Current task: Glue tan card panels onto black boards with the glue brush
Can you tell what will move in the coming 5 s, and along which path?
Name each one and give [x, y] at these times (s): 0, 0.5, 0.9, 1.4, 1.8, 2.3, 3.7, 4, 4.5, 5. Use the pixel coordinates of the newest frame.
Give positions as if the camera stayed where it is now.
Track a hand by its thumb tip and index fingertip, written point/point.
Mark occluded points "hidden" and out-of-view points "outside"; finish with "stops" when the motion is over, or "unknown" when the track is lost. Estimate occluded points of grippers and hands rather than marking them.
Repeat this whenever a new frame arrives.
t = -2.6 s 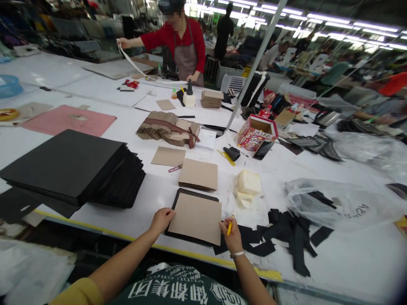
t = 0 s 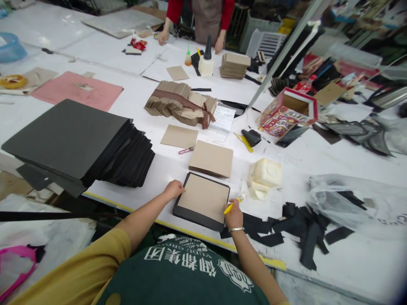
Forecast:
yellow glue brush: [231, 206] [231, 208] [221, 200] [223, 201] [211, 183] [228, 189] [246, 220] [237, 210] [232, 192] [229, 190]
black fabric strip: hidden hidden hidden hidden hidden hidden [225, 214] [211, 217] [206, 185] [207, 182]
left hand: [185, 190]/[182, 193] [185, 191]/[181, 193] [199, 196]/[203, 184] [188, 196]/[185, 181] [194, 212]/[200, 202] [194, 212]/[200, 203] [225, 223]/[225, 219] [213, 220]/[211, 219] [191, 179]/[188, 182] [190, 177]/[186, 181]
right hand: [226, 205]/[229, 202] [227, 206]/[229, 203] [220, 199]/[219, 193] [222, 200]/[223, 195] [209, 181]/[206, 181] [223, 185]/[222, 188] [236, 215]/[239, 213] [228, 205]/[233, 204] [226, 189]/[230, 189] [224, 187]/[227, 186]

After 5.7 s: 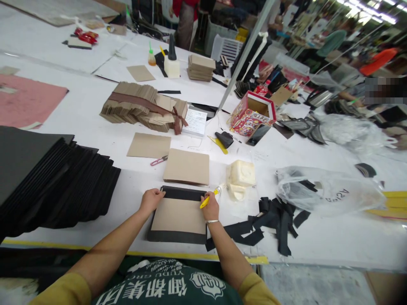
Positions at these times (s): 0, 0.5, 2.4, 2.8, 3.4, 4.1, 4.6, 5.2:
yellow glue brush: [208, 200] [207, 199] hidden hidden [210, 230] [225, 215] [187, 166] [197, 147]
black board: [22, 157] [22, 157] hidden hidden [178, 226] [179, 229] [184, 220] [184, 220]
black fabric strip: [183, 194] [182, 194] hidden [167, 209] hidden hidden hidden hidden

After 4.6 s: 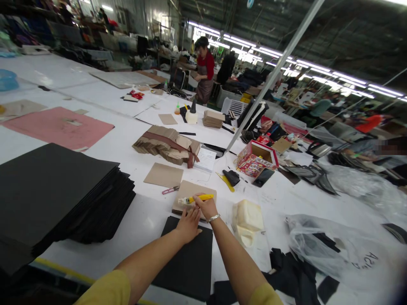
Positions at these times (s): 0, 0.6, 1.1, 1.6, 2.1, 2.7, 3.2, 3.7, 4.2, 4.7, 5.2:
yellow glue brush: [197, 199] [206, 183] [219, 214] [243, 250] [231, 252] [231, 239] [228, 250] [224, 266] [217, 260] [215, 258] [214, 254]
tan card panel: [195, 198] [195, 198] [195, 198] [197, 201] [197, 203] [200, 187] [193, 219] [186, 254] [183, 249] [181, 249] [180, 247]
left hand: [203, 230]/[202, 212] [202, 231]/[201, 212] [200, 227]/[202, 214] [200, 219]/[203, 208] [202, 220]/[201, 207] [196, 204]/[198, 204] [183, 240]/[180, 226] [162, 247]/[161, 249] [161, 241]/[160, 244] stops
right hand: [195, 197]/[194, 198] [204, 180]/[203, 184] [215, 215]/[214, 212] [238, 248]/[237, 236] [222, 254]/[221, 246] [223, 237]/[223, 234] [220, 243]/[225, 242] [216, 261]/[220, 259] [211, 255]/[213, 254] [211, 255]/[212, 253] [211, 255]/[212, 251]

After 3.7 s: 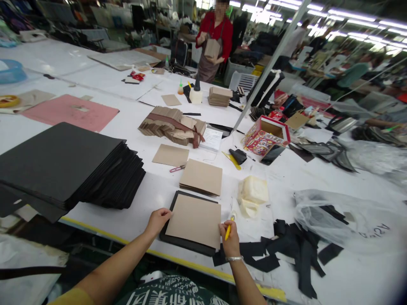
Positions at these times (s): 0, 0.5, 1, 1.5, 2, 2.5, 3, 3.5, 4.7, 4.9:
yellow glue brush: [229, 229] [222, 225] [221, 223] [219, 221] [219, 221] [219, 220] [204, 202] [219, 208] [237, 261] [238, 264]
left hand: [173, 213]/[172, 216] [171, 209]/[171, 212] [172, 210]/[171, 212] [172, 210]/[171, 212] [167, 205]/[166, 203] [171, 210]/[171, 210] [191, 230]/[195, 222] [191, 230]/[194, 222] [191, 235]/[194, 222] [190, 235]/[194, 222]
right hand: [221, 225]/[225, 224] [216, 220]/[219, 221] [217, 221]/[218, 220] [217, 221]/[218, 218] [215, 220]/[217, 217] [216, 221]/[218, 219] [203, 197]/[199, 199] [216, 205]/[215, 207] [229, 262]/[232, 256] [231, 263]/[233, 256]

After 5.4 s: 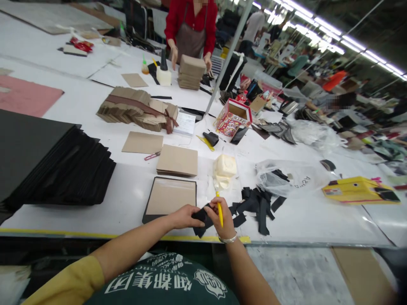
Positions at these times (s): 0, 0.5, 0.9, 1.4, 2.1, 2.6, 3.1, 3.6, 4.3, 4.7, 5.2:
yellow glue brush: [219, 210] [200, 189] [198, 185] [197, 185] [200, 184] [191, 193] [179, 186] [163, 188] [200, 191] [199, 211] [234, 196]
black board: [25, 148] [25, 148] [25, 148] [25, 148] [25, 148] [25, 148] [25, 148] [2, 150] [150, 170] [171, 199] [173, 201]
black fabric strip: [202, 219] [175, 186] [176, 181] [175, 181] [175, 181] [175, 182] [166, 182] [166, 182] hidden hidden hidden
left hand: [202, 224]/[204, 214] [161, 184]/[158, 187] [159, 178]/[156, 184] [160, 178]/[156, 184] [160, 179]/[156, 179] [160, 195]/[157, 182] [29, 168]/outside outside [106, 174]/[106, 173] [151, 202]/[146, 207] [155, 201]/[152, 195]
right hand: [208, 207]/[212, 203] [194, 186]/[197, 185] [192, 183]/[195, 181] [193, 183]/[195, 181] [194, 184]/[197, 180] [191, 194]/[186, 188] [173, 190]/[173, 183] [154, 193]/[151, 187] [190, 188]/[193, 185] [194, 210]/[195, 208] [232, 192]/[229, 190]

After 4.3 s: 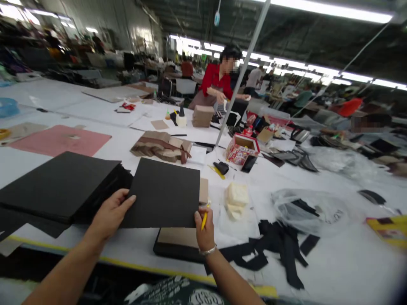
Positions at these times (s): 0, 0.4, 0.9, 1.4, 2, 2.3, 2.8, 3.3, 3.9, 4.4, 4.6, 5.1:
yellow glue brush: [205, 217] [207, 242] [243, 226] [242, 216] [202, 193] [186, 183] [188, 171] [210, 186] [224, 201] [213, 209] [219, 220] [211, 228]
tan card panel: [203, 191] [203, 191] [203, 191] [203, 191] [203, 191] [203, 191] [203, 191] [203, 191] [190, 177] [185, 185] [186, 198] [180, 217]
black board: [164, 195] [179, 227] [181, 230] stops
left hand: [135, 196]/[133, 196] [161, 228]/[157, 232] [165, 228]/[163, 221] [170, 217]/[167, 208] [190, 205]/[191, 195] [192, 207]/[191, 197] [191, 206]/[191, 195] [189, 196]/[191, 193] [188, 190]/[190, 190] [183, 198]/[182, 192] [161, 204]/[164, 204] [161, 220]/[161, 224]
right hand: [196, 213]/[199, 210] [202, 240]/[203, 238] [240, 222]/[237, 220] [237, 214]/[234, 214] unknown

